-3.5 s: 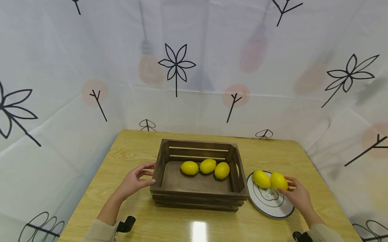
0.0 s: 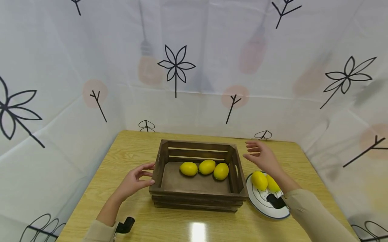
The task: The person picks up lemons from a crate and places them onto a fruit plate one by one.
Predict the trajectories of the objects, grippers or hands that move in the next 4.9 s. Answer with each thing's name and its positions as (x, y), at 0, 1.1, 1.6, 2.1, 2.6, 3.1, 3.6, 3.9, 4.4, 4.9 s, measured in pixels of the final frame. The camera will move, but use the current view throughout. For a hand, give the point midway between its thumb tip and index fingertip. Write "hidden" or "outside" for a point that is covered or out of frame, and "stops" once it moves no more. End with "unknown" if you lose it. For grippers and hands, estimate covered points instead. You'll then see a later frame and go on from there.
yellow lemon: (189, 169) (189, 169) (189, 169) (189, 169) (189, 169) (189, 169) (187, 172) (186, 172) (183, 156) (190, 142)
right hand: (251, 149) (229, 138) (217, 139) (204, 143) (193, 154) (194, 165) (191, 172) (190, 172) (187, 156) (195, 142)

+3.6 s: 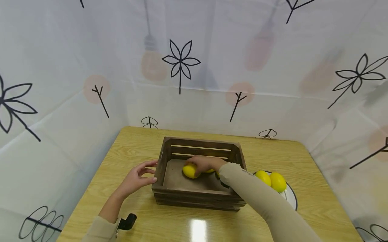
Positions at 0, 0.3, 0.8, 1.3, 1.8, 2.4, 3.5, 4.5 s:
yellow lemon: (190, 171) (190, 171) (187, 155) (195, 141) (206, 133) (222, 132) (247, 144) (259, 155)
right hand: (195, 171) (194, 171) (191, 155) (200, 141) (213, 132) (230, 131) (255, 142) (267, 154)

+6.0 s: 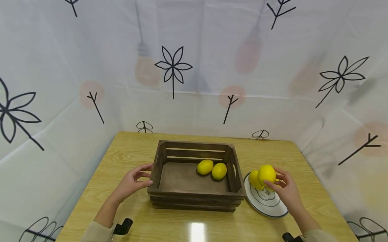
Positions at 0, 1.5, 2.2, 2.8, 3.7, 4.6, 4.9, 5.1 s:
yellow lemon: (267, 175) (282, 196) stops
right hand: (276, 175) (292, 194) (291, 193) (294, 181) (280, 161) (271, 152) (268, 149) (266, 147)

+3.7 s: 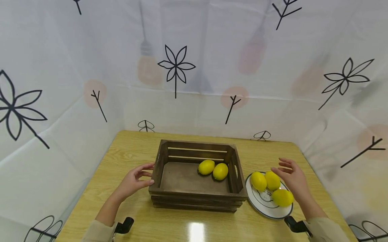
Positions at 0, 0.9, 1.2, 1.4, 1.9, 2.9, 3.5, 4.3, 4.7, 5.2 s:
yellow lemon: (206, 167) (206, 167) (206, 167) (206, 167) (206, 167) (206, 167) (206, 167) (206, 167) (205, 167) (180, 179)
right hand: (282, 163) (273, 153) (270, 150) (268, 148) (262, 141) (242, 132) (225, 132) (207, 155) (206, 165) (198, 167)

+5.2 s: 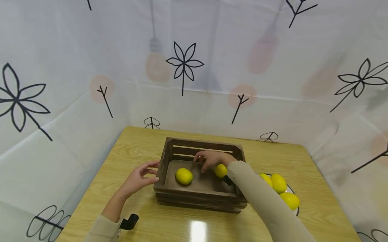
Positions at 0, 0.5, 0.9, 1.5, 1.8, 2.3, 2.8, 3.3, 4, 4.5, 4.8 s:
yellow lemon: (184, 176) (184, 176) (189, 183) (188, 180) (186, 172) (189, 157) (193, 145) (207, 139) (228, 140) (241, 143) (249, 146)
right hand: (203, 167) (194, 177) (196, 186) (195, 179) (194, 170) (197, 157) (204, 145) (216, 142) (238, 144) (250, 147) (258, 150)

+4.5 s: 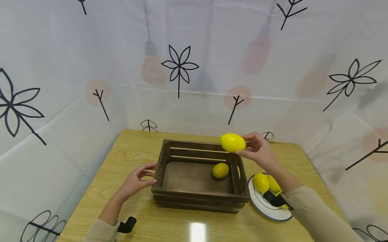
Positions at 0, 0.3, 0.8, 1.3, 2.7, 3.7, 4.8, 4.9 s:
yellow lemon: (233, 143) (240, 145) (251, 153) (259, 162) (267, 195) (260, 195) (269, 207) (269, 207)
right hand: (245, 147) (253, 149) (263, 158) (272, 168) (277, 200) (271, 198) (279, 179) (279, 176)

